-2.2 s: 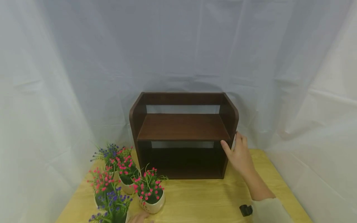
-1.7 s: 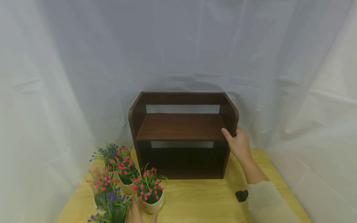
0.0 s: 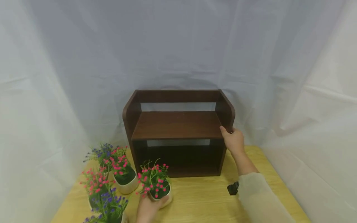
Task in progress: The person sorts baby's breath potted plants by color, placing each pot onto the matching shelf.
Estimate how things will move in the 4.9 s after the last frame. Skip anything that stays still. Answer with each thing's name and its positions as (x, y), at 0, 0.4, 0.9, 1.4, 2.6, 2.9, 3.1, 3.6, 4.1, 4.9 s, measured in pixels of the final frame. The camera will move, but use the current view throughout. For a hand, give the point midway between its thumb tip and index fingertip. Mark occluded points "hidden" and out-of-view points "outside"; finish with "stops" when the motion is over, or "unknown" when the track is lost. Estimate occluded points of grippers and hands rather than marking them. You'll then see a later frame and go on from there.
pink baby's breath in white pot: (157, 186) (169, 181) (184, 175) (189, 170) (196, 163) (197, 160) (199, 159) (201, 156) stops
left hand: (157, 186) (169, 182) (182, 178) (186, 172) (192, 163) (194, 161) (194, 161) (196, 158) stops

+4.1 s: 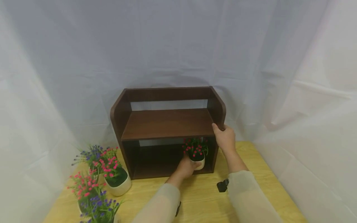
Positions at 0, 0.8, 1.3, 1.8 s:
left hand: (191, 154) (188, 155) (181, 161) (178, 171)

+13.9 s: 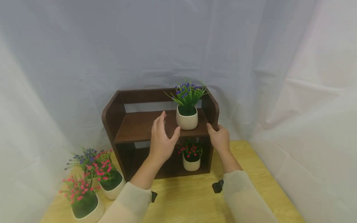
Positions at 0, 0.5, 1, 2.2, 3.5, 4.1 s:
left hand: (168, 120) (155, 138) (135, 157) (110, 189) (110, 181) (108, 182)

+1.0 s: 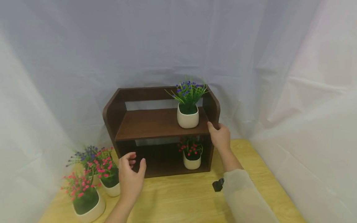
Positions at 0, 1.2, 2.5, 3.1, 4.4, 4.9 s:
pink baby's breath in white pot: (109, 173) (109, 173) (110, 173) (110, 173) (114, 177) (124, 180)
left hand: (136, 155) (111, 186) (111, 179) (109, 179) (112, 183) (123, 187)

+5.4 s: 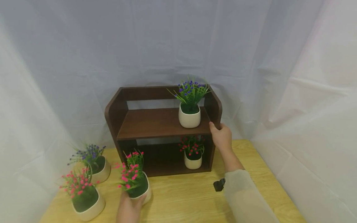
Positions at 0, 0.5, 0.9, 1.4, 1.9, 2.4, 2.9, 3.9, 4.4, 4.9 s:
pink baby's breath in white pot: (135, 180) (146, 175) (155, 169) (163, 164) (166, 163) (166, 161) (166, 158) (170, 155) stops
left hand: (134, 187) (145, 181) (154, 175) (160, 169) (161, 167) (163, 162) (163, 158) (167, 155) (166, 155) (163, 157)

